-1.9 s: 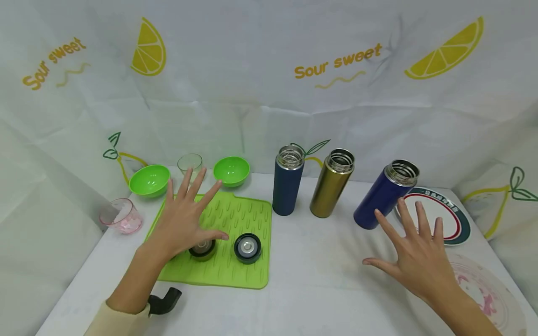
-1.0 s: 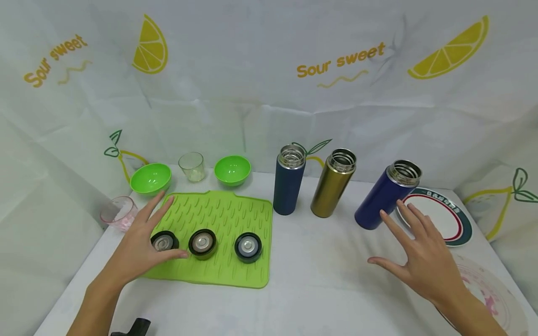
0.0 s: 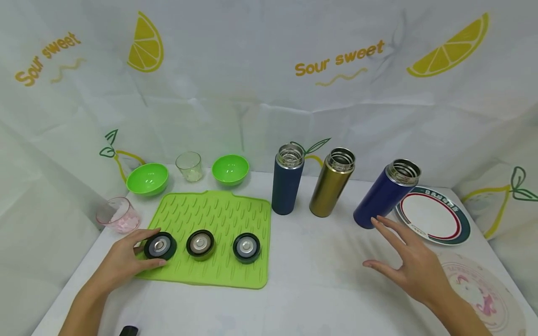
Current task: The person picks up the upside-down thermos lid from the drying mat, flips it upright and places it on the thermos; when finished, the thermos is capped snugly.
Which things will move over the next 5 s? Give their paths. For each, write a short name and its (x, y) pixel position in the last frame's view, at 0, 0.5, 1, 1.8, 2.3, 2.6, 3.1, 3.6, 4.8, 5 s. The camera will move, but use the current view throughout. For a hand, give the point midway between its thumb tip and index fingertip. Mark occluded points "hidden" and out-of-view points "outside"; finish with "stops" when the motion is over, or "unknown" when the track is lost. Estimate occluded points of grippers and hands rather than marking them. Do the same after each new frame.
navy thermos lid: (161, 246) (162, 242) (193, 229) (261, 229) (279, 215) (287, 219) (289, 223) (292, 221) stops
left hand: (169, 247) (170, 244) (202, 231) (268, 231) (285, 217) (292, 219) (296, 225) (291, 222) (293, 218) (292, 217)
right hand: (374, 244) (365, 246) (354, 243) (327, 230) (312, 219) (307, 221) (305, 228) (308, 226) (309, 234) (312, 233)

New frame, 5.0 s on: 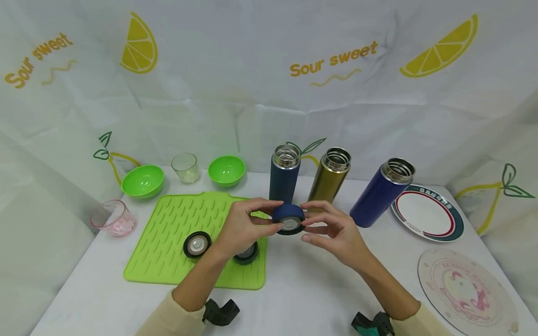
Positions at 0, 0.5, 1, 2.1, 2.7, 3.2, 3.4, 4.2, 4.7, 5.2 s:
navy thermos lid: (289, 219) (289, 220) (289, 221) (286, 222) (281, 224) (255, 225) (245, 227) (243, 230) (245, 222) (239, 179)
left hand: (289, 217) (290, 222) (292, 221) (289, 231) (286, 232) (262, 234) (251, 236) (249, 239) (251, 229) (244, 187)
right hand: (309, 232) (307, 222) (307, 226) (300, 233) (296, 232) (307, 182) (302, 175) (291, 178) (292, 182) (292, 188)

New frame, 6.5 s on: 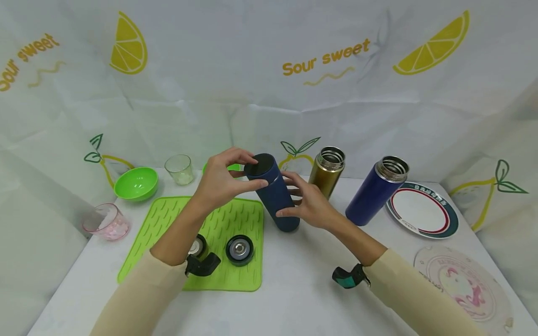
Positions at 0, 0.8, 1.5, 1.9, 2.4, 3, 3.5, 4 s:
navy thermos lid: (262, 169) (261, 170) (253, 174) stops
left hand: (267, 174) (272, 168) (263, 175) (265, 170) (262, 176) (260, 178) (264, 171) (261, 184)

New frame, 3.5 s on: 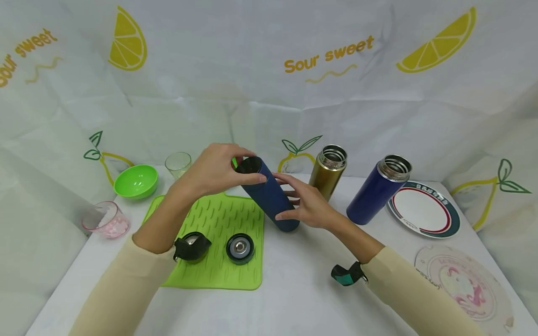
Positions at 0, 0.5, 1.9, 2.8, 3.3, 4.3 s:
navy thermos lid: (251, 172) (251, 175) (273, 164) (282, 154) stops
matte navy thermos body: (271, 199) (272, 201) (277, 195) (279, 185) (279, 185) (281, 178)
gold thermos lid: (193, 251) (193, 251) (193, 251) (193, 251) (189, 247) (270, 208)
left hand: (266, 170) (262, 183) (237, 186) (204, 240) (203, 248) (274, 207)
right hand: (280, 195) (279, 198) (288, 196) (289, 185) (289, 186) (308, 202)

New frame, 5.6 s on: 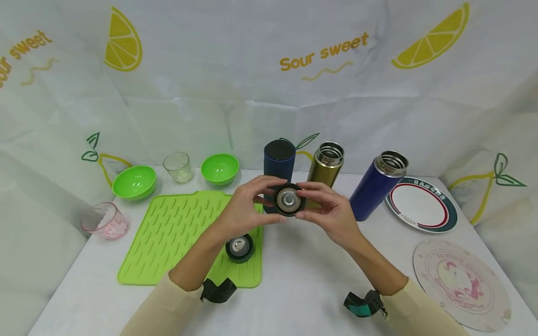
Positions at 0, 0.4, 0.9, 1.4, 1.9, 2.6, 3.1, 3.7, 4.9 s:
gold thermos lid: (288, 200) (286, 204) (285, 203) (286, 205) (288, 204) (288, 203) (285, 207) (275, 210) (267, 214)
left hand: (292, 201) (288, 198) (289, 204) (288, 207) (291, 204) (291, 212) (291, 216) (281, 220) (272, 225)
right hand: (304, 206) (301, 210) (304, 206) (302, 207) (303, 209) (304, 212) (302, 215) (339, 180) (333, 177)

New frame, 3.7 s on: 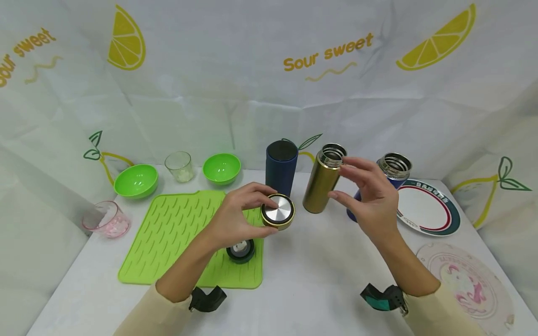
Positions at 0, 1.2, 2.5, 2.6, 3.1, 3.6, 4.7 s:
gold thermos lid: (277, 211) (269, 215) (289, 195) (293, 197) (297, 200) stops
gold thermos body: (324, 180) (324, 180) (320, 219) (319, 221) stops
left hand: (282, 221) (274, 226) (295, 205) (298, 206) (303, 208) (302, 208) (311, 209)
right hand: (342, 181) (335, 178) (326, 214) (324, 216) stops

